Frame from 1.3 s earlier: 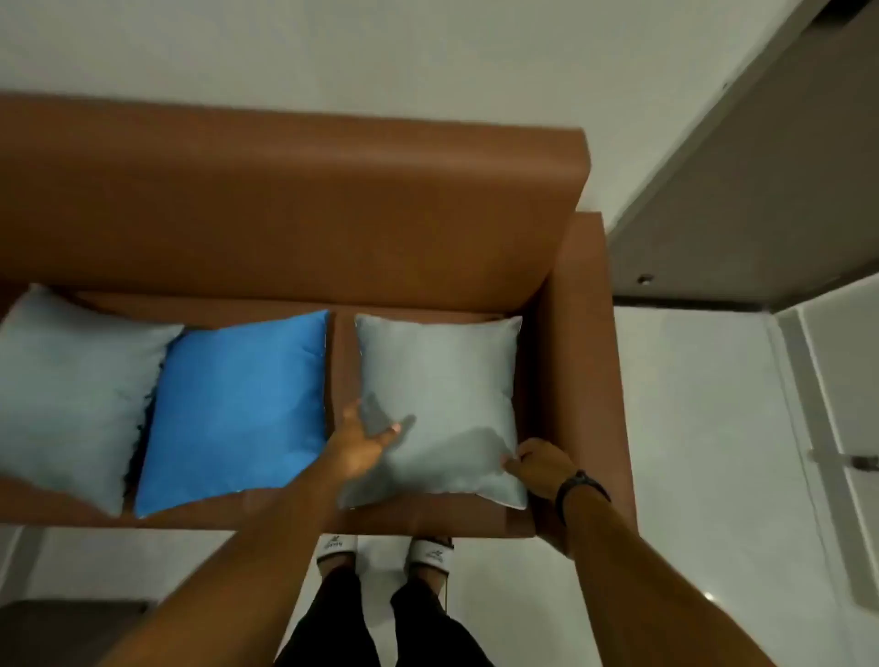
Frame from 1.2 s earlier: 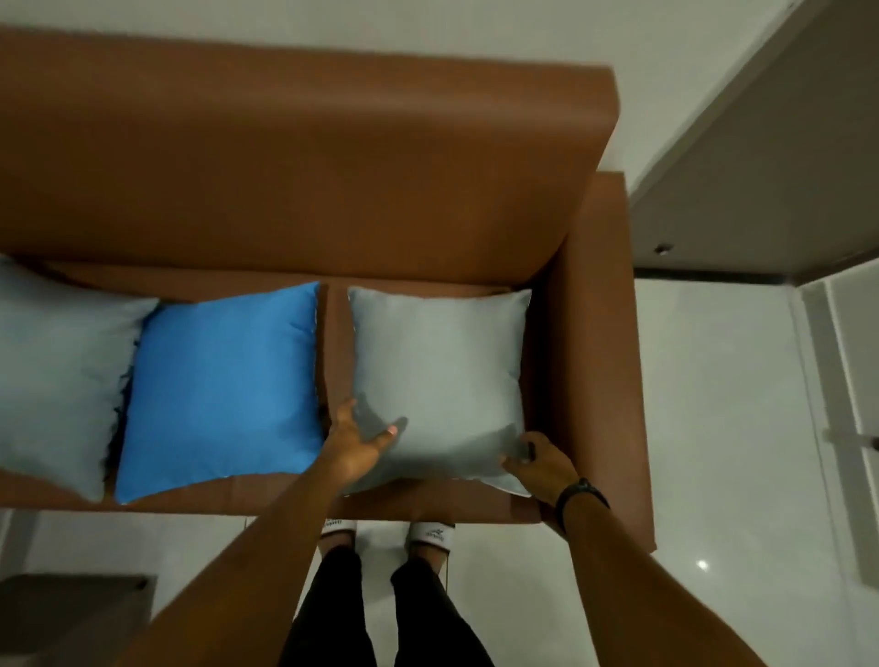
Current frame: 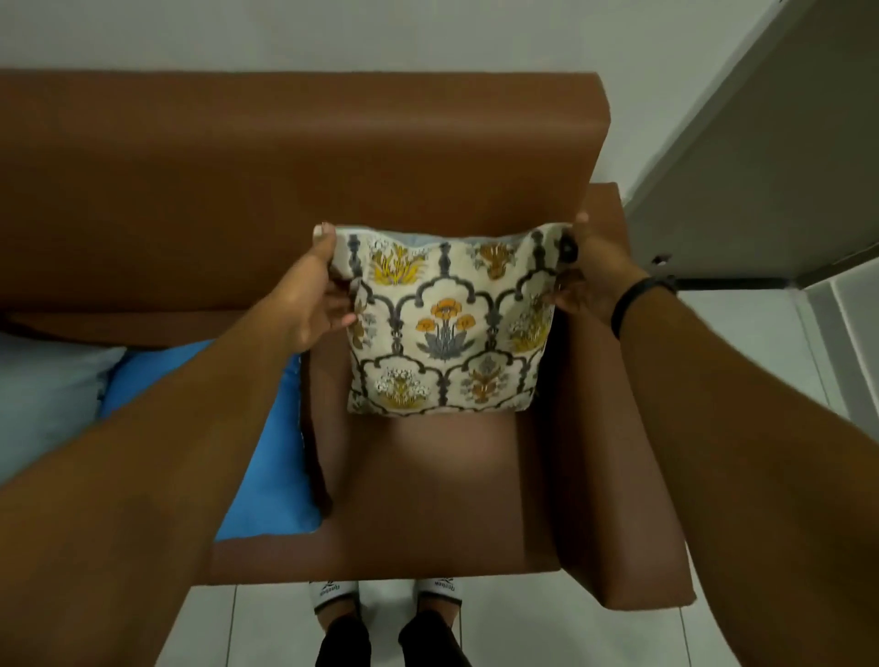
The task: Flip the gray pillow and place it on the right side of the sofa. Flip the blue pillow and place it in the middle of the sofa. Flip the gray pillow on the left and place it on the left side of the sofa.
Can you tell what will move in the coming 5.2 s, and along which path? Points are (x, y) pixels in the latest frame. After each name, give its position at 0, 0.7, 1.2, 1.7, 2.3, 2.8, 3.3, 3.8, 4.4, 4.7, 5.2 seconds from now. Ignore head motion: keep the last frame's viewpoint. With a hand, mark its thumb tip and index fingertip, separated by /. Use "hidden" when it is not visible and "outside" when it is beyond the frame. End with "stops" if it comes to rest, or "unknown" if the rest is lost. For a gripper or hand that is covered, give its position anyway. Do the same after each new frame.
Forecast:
gray and cream floral pillow: (445, 323) (443, 293) (451, 288) stops
blue pillow with fan pattern: (247, 440) (247, 440) (247, 440) (197, 456) (170, 349) (200, 300) (219, 295) stops
gray and cream floral pillow: (41, 392) (41, 392) (41, 392) (41, 392) (41, 392) (41, 392) (41, 392) (41, 392) (54, 442) outside (72, 318)
left hand: (333, 224)/(367, 261) (394, 348)/(382, 272) (228, 413)/(194, 384) (99, 477)/(99, 451) outside/(39, 337) (50, 239)/(121, 274) (172, 353)/(175, 288) (137, 349)/(120, 295) outside outside outside
right hand: (577, 214)/(550, 251) (512, 347)/(553, 294) (374, 474)/(408, 434) (219, 485)/(273, 472) (266, 279)/(264, 319) (222, 239)/(280, 248) (206, 353)/(209, 282) (263, 350)/(338, 327) outside/(59, 469) outside outside/(11, 247)

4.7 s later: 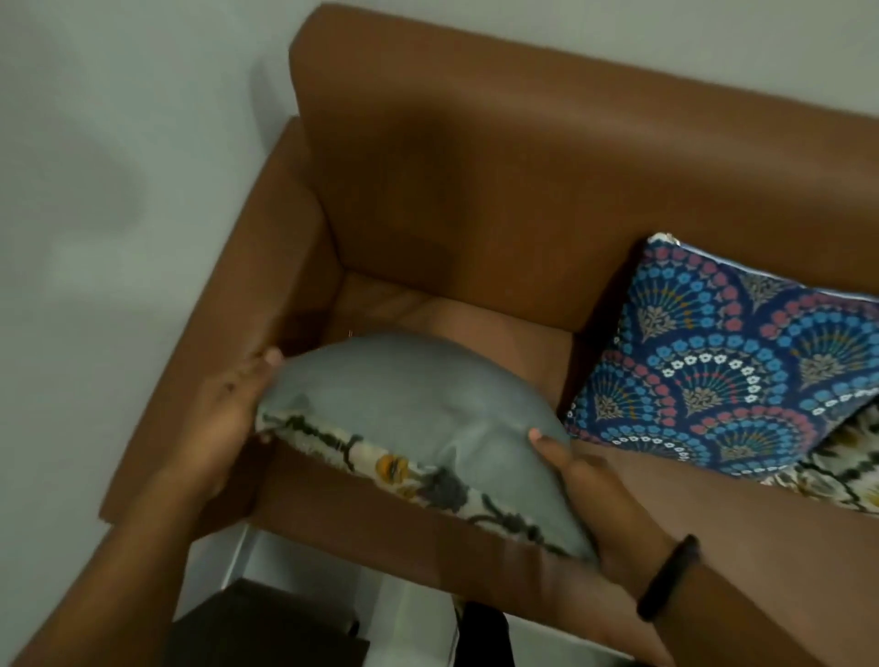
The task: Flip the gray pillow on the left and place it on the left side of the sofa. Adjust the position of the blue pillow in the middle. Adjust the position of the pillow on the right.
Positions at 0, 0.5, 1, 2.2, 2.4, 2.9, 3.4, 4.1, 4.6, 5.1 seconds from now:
gray and cream floral pillow: (841, 468) (841, 468) (841, 468) (841, 468) (841, 468) (841, 468) (841, 468) (841, 468) outside outside
blue pillow with fan pattern: (728, 364) (728, 364) (728, 364) (728, 364) (728, 364) (728, 364) (710, 358) (682, 316) (652, 315) (652, 315)
gray and cream floral pillow: (419, 426) (455, 303) (463, 296) (383, 266) (375, 264) (329, 280) (329, 280) (329, 280) hidden hidden
left hand: (277, 355)/(294, 374) (393, 170)/(386, 192) (422, 345)/(364, 255) (386, 328)/(295, 350) (383, 336)/(291, 355) (533, 434)/(494, 380) (693, 403)/(655, 291) (677, 392)/(585, 337) outside outside
right hand: (524, 432)/(513, 451) (585, 226)/(566, 255) (502, 344)/(559, 258) (405, 286)/(415, 171) (403, 287)/(426, 163) (631, 399)/(687, 379) (777, 389)/(871, 356) (787, 363)/outside outside outside

